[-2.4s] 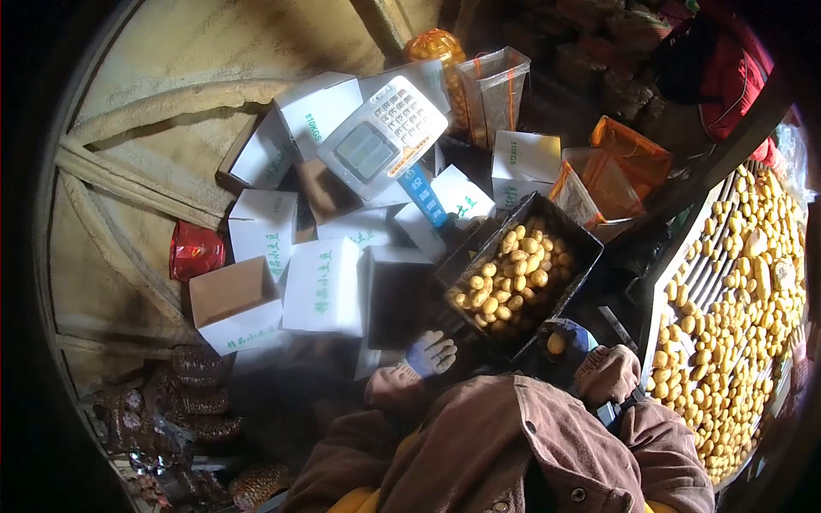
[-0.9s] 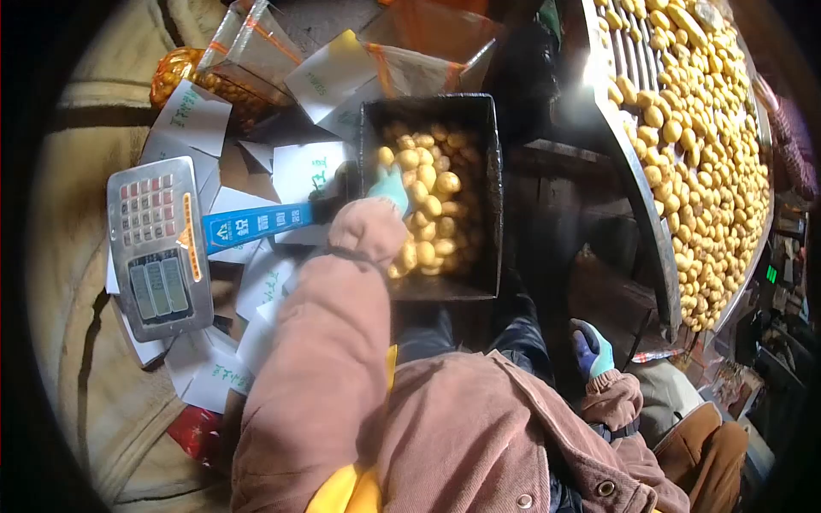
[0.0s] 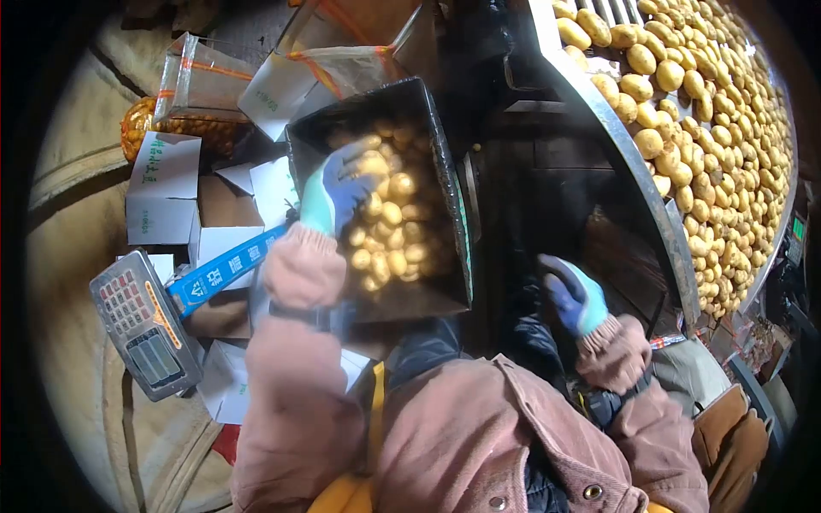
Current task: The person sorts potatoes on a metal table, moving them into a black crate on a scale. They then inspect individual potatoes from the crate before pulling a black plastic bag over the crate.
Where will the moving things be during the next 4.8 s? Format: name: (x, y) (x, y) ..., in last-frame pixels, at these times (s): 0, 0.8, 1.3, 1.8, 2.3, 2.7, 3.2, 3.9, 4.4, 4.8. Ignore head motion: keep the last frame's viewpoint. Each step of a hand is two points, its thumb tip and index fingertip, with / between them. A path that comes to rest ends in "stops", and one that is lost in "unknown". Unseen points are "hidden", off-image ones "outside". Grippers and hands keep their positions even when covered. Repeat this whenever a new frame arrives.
blemished yellow potato: (371, 165) (400, 267) (391, 274) (416, 275) (423, 272) (423, 275) (432, 266) (425, 269) (425, 266) (415, 273)
left hand: (376, 177)/(367, 150) (364, 247)/(389, 250) (354, 256)/(370, 256) (396, 265)/(402, 258) (433, 275)/(424, 250) (422, 271)/(423, 249) (396, 251)/(415, 257) (387, 252)/(396, 252) (388, 252)/(389, 248) (390, 267)/(416, 258)
right hand: (551, 283)/(546, 264) (416, 266)/(403, 246) (403, 275)/(392, 253) (418, 293)/(418, 258) (431, 297)/(432, 257) (431, 295)/(433, 256) (427, 279)/(428, 261) (443, 269)/(429, 265) (441, 259)/(424, 263) (439, 259)/(432, 274)

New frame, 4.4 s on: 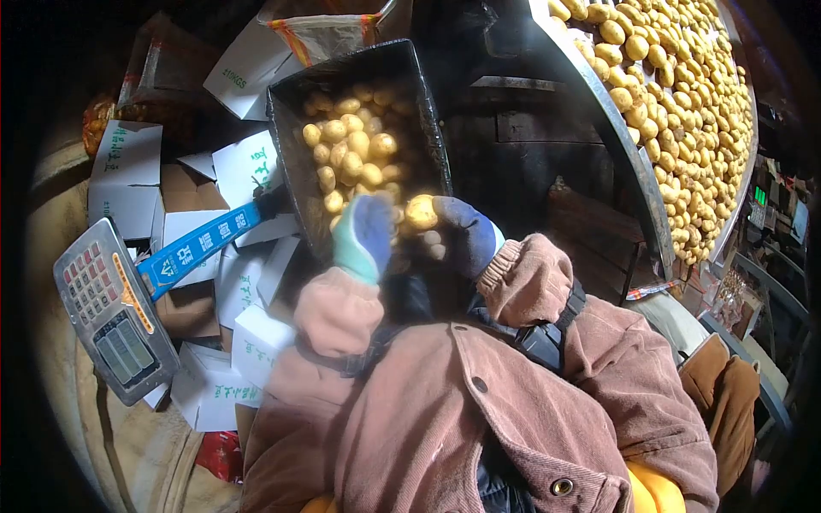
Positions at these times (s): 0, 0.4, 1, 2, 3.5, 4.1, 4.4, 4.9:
blemished yellow potato: (421, 212) (413, 217) (402, 234) (403, 259) (446, 234) hidden hidden hidden
left hand: (383, 198)/(383, 196) (390, 209)/(413, 203) (381, 215)/(404, 226) (414, 251)/(406, 254) (289, 276)/(296, 275) (316, 265)/(305, 250) (367, 194)/(343, 152) (306, 284)/(289, 269)
right hand: (438, 203)/(419, 209) (435, 203)/(429, 219) (416, 226)/(414, 227) (409, 279)/(409, 248) (437, 248)/(444, 214) (468, 240)/(479, 214) (474, 243)/(478, 223) (488, 228)/(480, 219)

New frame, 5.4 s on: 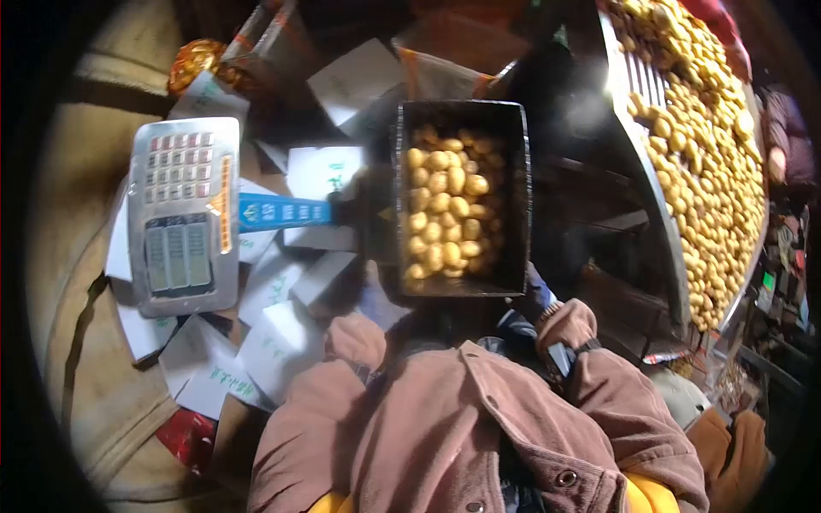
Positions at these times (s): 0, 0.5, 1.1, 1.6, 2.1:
black plastic liner bag: (462, 199) (462, 199) (463, 201) (478, 174) (490, 149)
green band loop: hidden hidden (469, 294) (511, 176) (741, 165)
left hand: (387, 258)/(410, 251) (407, 280)/(398, 278) (411, 272)/(398, 266) (429, 163)/(433, 153) (526, 258)/(542, 227)
right hand: (521, 266)/(506, 269) (527, 272)/(521, 268) (521, 267)/(525, 268) (552, 165)/(550, 151) (774, 170)/(771, 151)

